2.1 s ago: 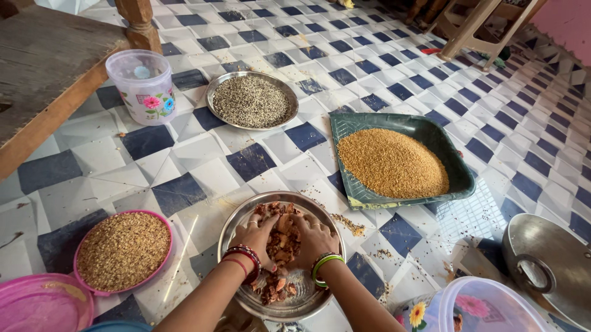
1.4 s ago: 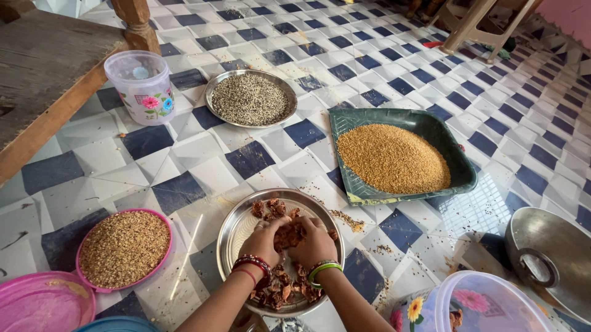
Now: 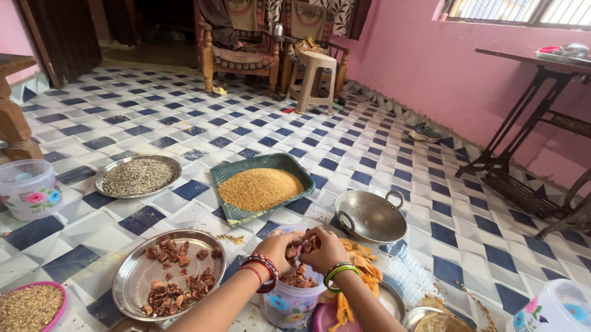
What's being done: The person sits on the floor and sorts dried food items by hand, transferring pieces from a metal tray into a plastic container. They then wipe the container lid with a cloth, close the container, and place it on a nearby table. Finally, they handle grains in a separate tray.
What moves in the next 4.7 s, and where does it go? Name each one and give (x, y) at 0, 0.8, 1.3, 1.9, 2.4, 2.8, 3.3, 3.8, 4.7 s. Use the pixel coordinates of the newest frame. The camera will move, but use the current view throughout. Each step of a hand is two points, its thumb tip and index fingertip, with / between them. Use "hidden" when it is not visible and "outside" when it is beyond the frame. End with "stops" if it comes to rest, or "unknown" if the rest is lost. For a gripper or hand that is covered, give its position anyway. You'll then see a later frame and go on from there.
left hand: (290, 272)/(299, 239) (261, 269)/(270, 253) (207, 288)/(216, 273) (195, 297)/(201, 283) (239, 272)/(244, 256) (264, 281)/(269, 263) (172, 296)/(173, 274) (176, 306)/(179, 269) (192, 259)/(197, 233)
right hand: (300, 256)/(307, 239) (270, 265)/(270, 265) (253, 258)/(253, 250) (222, 301)/(217, 300) (262, 237)/(261, 233) (297, 245)/(299, 238) (206, 285)/(206, 271) (197, 297)/(192, 270) (204, 255)/(204, 235)

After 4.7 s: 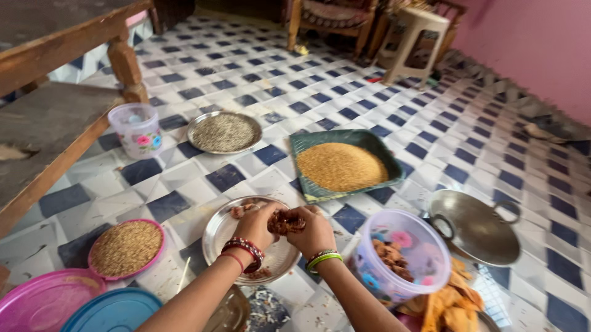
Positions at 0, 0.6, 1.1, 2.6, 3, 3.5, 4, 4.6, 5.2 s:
left hand: (278, 237)/(285, 211) (376, 247)/(393, 230) (365, 257)/(376, 236) (256, 242)/(260, 220) (248, 280)/(251, 233) (249, 263)/(256, 234) (252, 249)/(257, 232) (353, 220)/(363, 205) (401, 263)/(415, 246)
right hand: (290, 236)/(291, 214) (404, 255)/(403, 236) (397, 242)/(393, 234) (263, 240)/(264, 219) (264, 278)/(271, 232) (263, 271)/(265, 235) (262, 259)/(264, 233) (366, 241)/(374, 210) (407, 273)/(417, 245)

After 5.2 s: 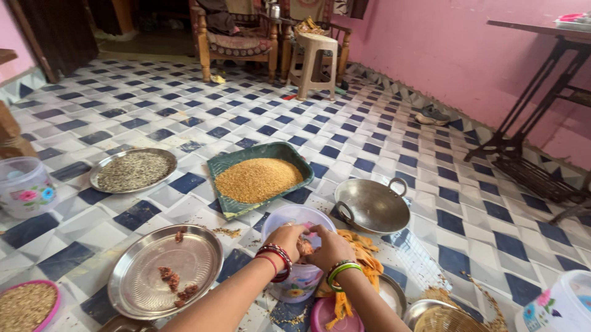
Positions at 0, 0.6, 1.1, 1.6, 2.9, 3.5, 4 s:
left hand: (300, 249)/(310, 232) (191, 270)/(199, 257) (175, 282)/(182, 257) (169, 261)/(175, 256) (153, 275)/(155, 266) (151, 277)/(154, 277) (168, 266)/(175, 258)
right hand: (306, 257)/(313, 231) (222, 258)/(220, 250) (180, 299)/(182, 282) (187, 283)/(189, 271) (191, 278)/(195, 272) (194, 269)/(193, 263) (191, 264)/(193, 258)

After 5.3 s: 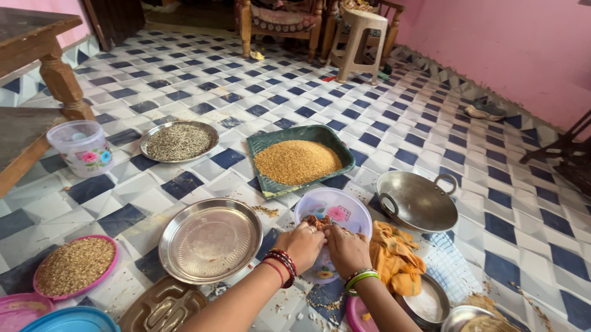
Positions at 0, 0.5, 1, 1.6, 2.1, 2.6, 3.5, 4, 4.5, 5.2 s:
round blue plastic lid: (69, 322) (69, 322) (69, 322) outside (186, 196) (348, 204) (348, 217) (353, 211) (330, 158) (281, 192)
orange cloth: (395, 258) (395, 258) (395, 258) (395, 258) (395, 258) (411, 262) (381, 253) (377, 203) (331, 219) (320, 245)
left hand: (322, 243)/(318, 242) (237, 244)/(240, 223) (81, 297)/(87, 283) (45, 292)/(59, 287) (152, 169)/(145, 157) (323, 180)/(328, 189) (330, 189)/(333, 199) (354, 174)/(365, 175) (298, 146)/(308, 159) (278, 161)/(286, 169)
right hand: (329, 233)/(325, 231) (259, 218)/(261, 209) (103, 292)/(104, 276) (100, 298)/(104, 268) (221, 210)/(223, 202) (363, 248)/(388, 221) (390, 247)/(400, 243) (388, 183)/(388, 172) (323, 232)/(330, 210) (325, 255)/(322, 228)

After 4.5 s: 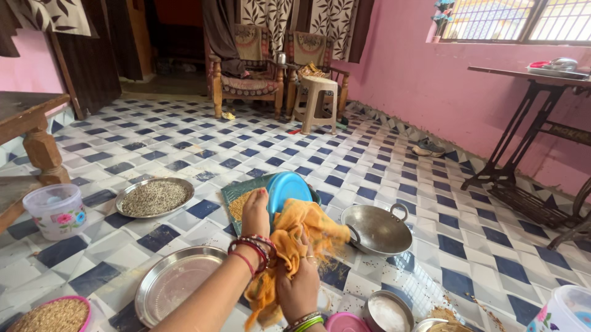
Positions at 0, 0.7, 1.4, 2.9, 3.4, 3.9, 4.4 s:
round blue plastic lid: (289, 196) (251, 229) (248, 249) (274, 223) (293, 230) (279, 239) (275, 238)
orange cloth: (295, 247) (287, 270) (281, 263) (336, 276) (340, 291) stops
left hand: (263, 189)/(272, 198) (248, 203)/(256, 210) (248, 209)/(252, 208) (252, 211)/(249, 189) (265, 235)/(281, 223) (246, 253)/(265, 237) (257, 241)/(252, 227)
right hand: (287, 257)/(292, 238) (291, 276)/(285, 252) (281, 233)/(282, 221) (329, 283)/(326, 257) (322, 219)/(318, 230) (305, 244)/(312, 235) (298, 241)/(309, 237)

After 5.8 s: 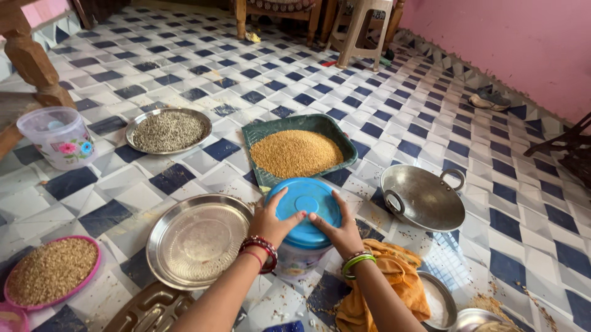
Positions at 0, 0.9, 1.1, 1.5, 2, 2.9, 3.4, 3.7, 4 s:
large clear floral plastic container: (301, 249) (298, 249) (299, 248) (299, 253) (289, 237) outside outside outside outside
round blue plastic lid: (306, 209) (304, 211) (302, 209) (304, 216) (297, 188) outside outside outside outside
left hand: (304, 214)/(284, 186) (299, 233)/(284, 191) (284, 257)/(285, 192) (283, 260)/(290, 199) (273, 240)/(275, 173) outside outside outside outside
right hand: (312, 216)/(334, 192) (309, 244)/(325, 199) (313, 264)/(325, 199) (317, 269)/(327, 206) (311, 247)/(324, 182) outside outside outside outside

